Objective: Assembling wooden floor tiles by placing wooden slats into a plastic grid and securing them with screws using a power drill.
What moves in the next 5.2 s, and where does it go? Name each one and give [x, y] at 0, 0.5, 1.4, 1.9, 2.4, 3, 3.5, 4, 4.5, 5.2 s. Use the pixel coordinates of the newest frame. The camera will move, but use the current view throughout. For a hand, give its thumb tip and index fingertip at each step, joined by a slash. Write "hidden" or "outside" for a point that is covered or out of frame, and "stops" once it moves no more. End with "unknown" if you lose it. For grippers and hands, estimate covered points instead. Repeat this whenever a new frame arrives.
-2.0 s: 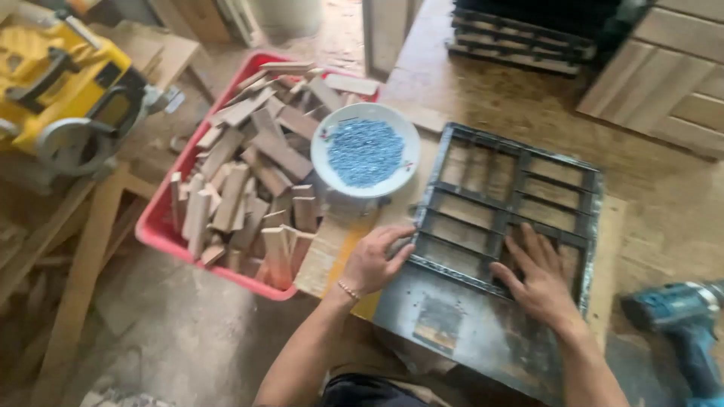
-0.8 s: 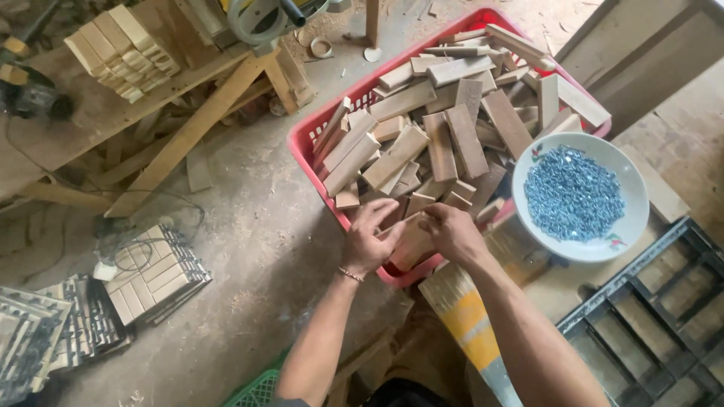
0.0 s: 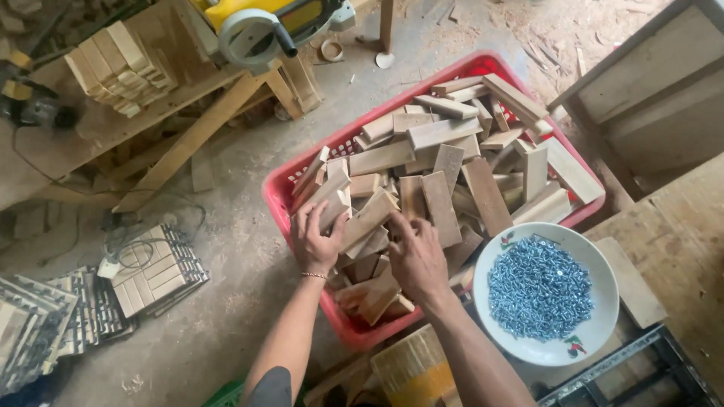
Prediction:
tan wooden slat: [413, 198] [414, 204] [430, 273] [446, 333] outside outside stops
brown wooden slat: hidden hidden [338, 223] [364, 258] outside outside outside outside outside outside
left hand: [346, 214]/[327, 203] [346, 216]/[326, 204] [365, 248]/[344, 209] [380, 273]/[370, 235] outside/[547, 395] outside outside outside outside [396, 293]/[392, 274]
right hand: [388, 249]/[392, 213] [399, 241]/[425, 226] [431, 323]/[425, 307] [468, 363]/[438, 337] outside outside outside outside outside outside/[504, 392]

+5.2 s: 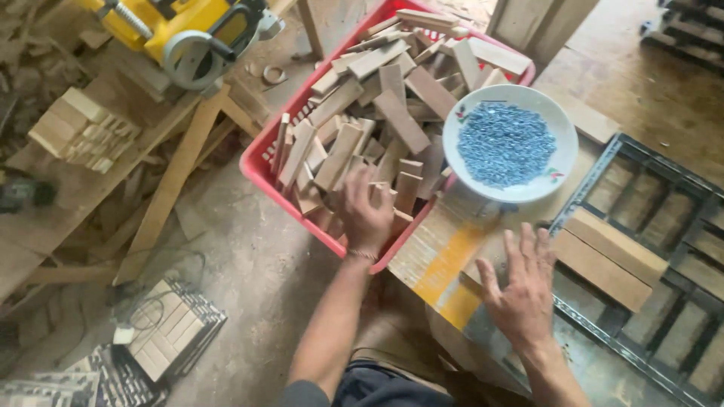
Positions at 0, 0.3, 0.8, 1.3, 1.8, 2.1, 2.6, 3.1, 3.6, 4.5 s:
light beige wooden slat: hidden hidden [390, 167] [393, 168] [418, 180] [435, 196] [569, 273] [574, 284] [566, 276] [566, 276]
pale yellow wooden slat: hidden hidden hidden [309, 134] [317, 128] [317, 134] [322, 130] [401, 108] [662, 298] [663, 310]
pale yellow wooden slat: hidden hidden hidden [300, 135] [306, 129] [306, 134] [315, 128] [392, 102] [650, 293] [637, 258]
left hand: [384, 184]/[374, 167] [347, 189]/[328, 159] [338, 186]/[333, 176] [323, 155]/[300, 146] [326, 142]/[304, 140] [330, 150]/[308, 149] [330, 153]/[308, 146] [417, 148]/[398, 135] [666, 338]/[670, 313] [660, 290]/[628, 248]
right hand: [480, 266]/[509, 229] [373, 209]/[377, 176] [368, 180]/[376, 169] [384, 166]/[382, 165] [409, 182]/[417, 166] [453, 184]/[417, 190] [574, 294]/[575, 269] [566, 298]/[569, 276] [622, 343]/[672, 314] [631, 341]/[651, 320]

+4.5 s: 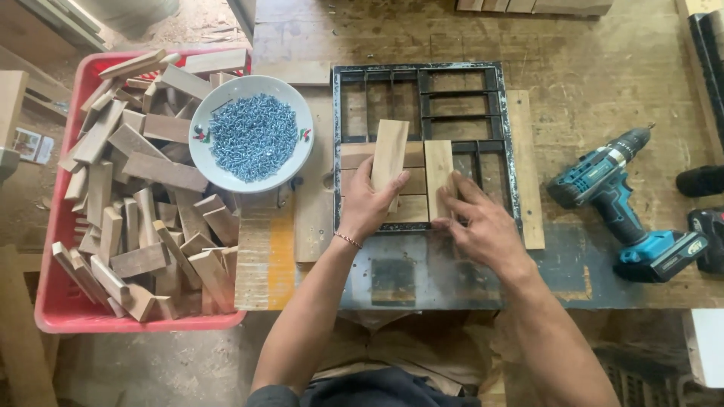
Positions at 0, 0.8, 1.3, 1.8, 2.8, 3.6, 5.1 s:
pale yellow wooden slat: [388, 162] [466, 174] [468, 180] [463, 179] hidden hidden [473, 178]
pale wooden slat: hidden hidden hidden hidden hidden [134, 186] [209, 223]
cream wooden slat: hidden hidden hidden hidden hidden [47, 218] [102, 191]
left hand: [409, 176]/[384, 156] [451, 205]/[440, 167] [455, 235]/[444, 173] [432, 243]/[430, 194] [160, 230]/[107, 221] [66, 199]/[58, 220] [167, 197]/[166, 197]
right hand: [431, 222]/[438, 195] [451, 197]/[466, 181] [463, 224]/[466, 186] [426, 156]/[454, 118] [153, 216]/[160, 192] [129, 180]/[138, 170] [163, 239]/[156, 180]

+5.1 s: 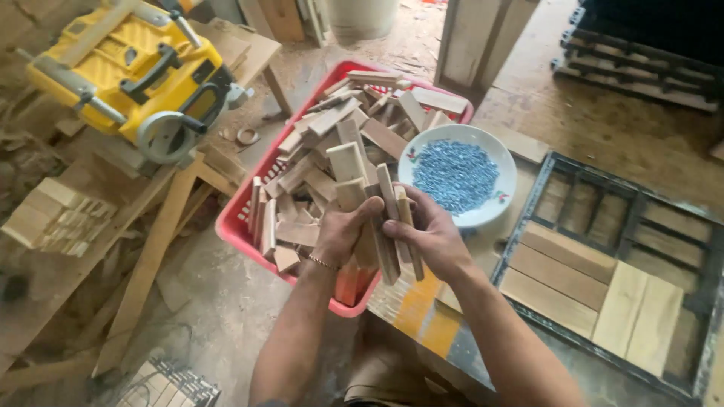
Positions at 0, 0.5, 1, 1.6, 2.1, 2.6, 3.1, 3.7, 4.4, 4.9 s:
black plastic grid frame: [619, 266] [619, 266] [619, 266] [619, 266] [593, 259] [594, 300] [603, 295] stops
pale wooden slat: [408, 232] [606, 324] [701, 337] [692, 336] [696, 336] [689, 388] stops
beige wooden slat: [389, 209] [666, 300] [687, 316] outside outside [717, 369] outside outside outside outside
dark-streaked wooden slat: [384, 246] [649, 347] [698, 345] outside outside outside [680, 357] [656, 321] [706, 323] [710, 281]
dark tan wooden slat: [356, 215] [546, 289] [568, 293] [609, 293] [598, 293] [578, 340] [569, 296] [571, 276] [550, 272] [544, 281]
cream wooden slat: [347, 167] [556, 230] [575, 235] [620, 234] [600, 233] [577, 275] [572, 234] [582, 217] [545, 216] [544, 227]
left hand: [392, 196]/[379, 192] [598, 286]/[577, 259] [607, 291]/[583, 259] [667, 293]/[633, 264] [650, 288]/[614, 259] [630, 340]/[585, 300] [612, 283]/[584, 262] [613, 257]/[586, 241] [539, 231]/[560, 239] [537, 241]/[564, 254]
right hand: [381, 229]/[393, 180] [582, 312]/[615, 270] [715, 321]/outside [674, 325]/[694, 307] [621, 276]/[640, 265] [625, 321]/[640, 297] [715, 342]/[697, 305] [631, 318]/[628, 297] [653, 335]/[649, 300] [680, 294]/[659, 268]

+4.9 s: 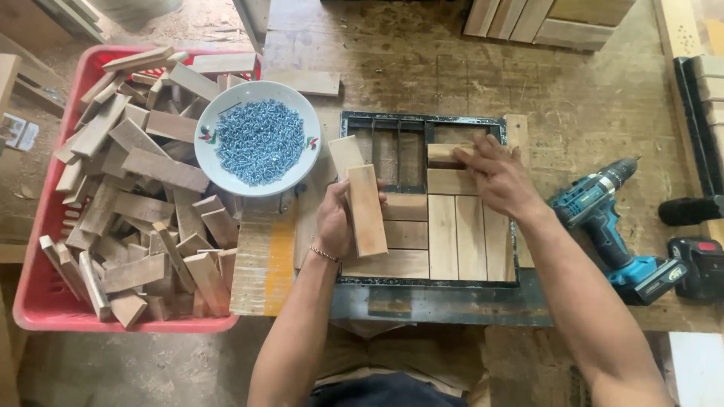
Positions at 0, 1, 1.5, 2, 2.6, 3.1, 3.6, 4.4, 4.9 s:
dark tan wooden slat: [366, 210] [415, 165] [463, 131] stops
cream wooden slat: [347, 161] [379, 156] [372, 166] [375, 162] [407, 156] [414, 154] stops
dark brown wooden slat: hidden hidden hidden hidden hidden hidden hidden [146, 271] [117, 262]
left hand: [346, 177]/[375, 177] [389, 156]/[389, 146] [372, 162]/[381, 159] [364, 157]/[385, 149] [426, 157]/[390, 135] [421, 153]/[403, 143] [412, 161]/[401, 141] [148, 306]/[109, 265] [119, 252]/[121, 246]
right hand: [472, 168]/[453, 153] [411, 198]/[431, 161] [455, 150]/[458, 125] [412, 171]/[436, 134] [403, 208]/[432, 163] [413, 197]/[421, 163] [412, 186]/[414, 164] [259, 277]/[247, 240] [150, 290]/[142, 227]

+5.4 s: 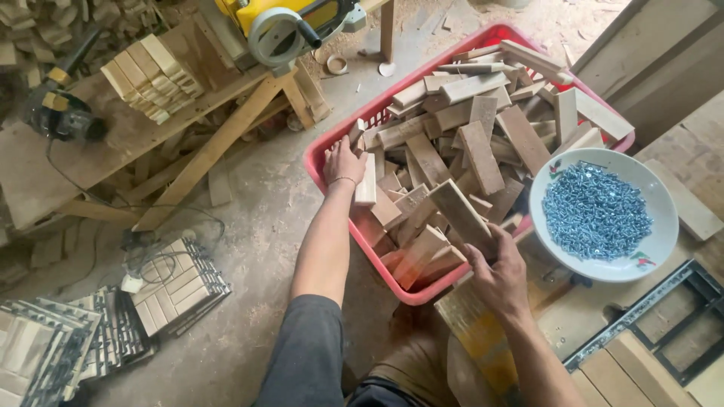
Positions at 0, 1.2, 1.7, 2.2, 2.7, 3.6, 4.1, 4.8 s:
dark brown wooden slat: [464, 220] outside [715, 335] outside stops
reddish wooden slat: [348, 140] [612, 363] [640, 379] [642, 371] [685, 310] [672, 307] stops
saw-marked wooden slat: hidden [613, 328] [632, 342] [628, 333] [594, 318] [589, 310] [546, 272] hidden
left hand: [365, 154]/[347, 137] [653, 332]/[629, 303] [678, 350]/[656, 333] [679, 337]/[649, 324] [606, 307]/[615, 291] [598, 306]/[609, 283] [554, 266]/[568, 241] [685, 372]/[699, 328]
right hand: [464, 245]/[485, 223] outside [666, 327]/[699, 331] [705, 363]/[694, 347] [645, 305]/[688, 307] [670, 299]/[668, 317] [627, 340]/[669, 320] outside

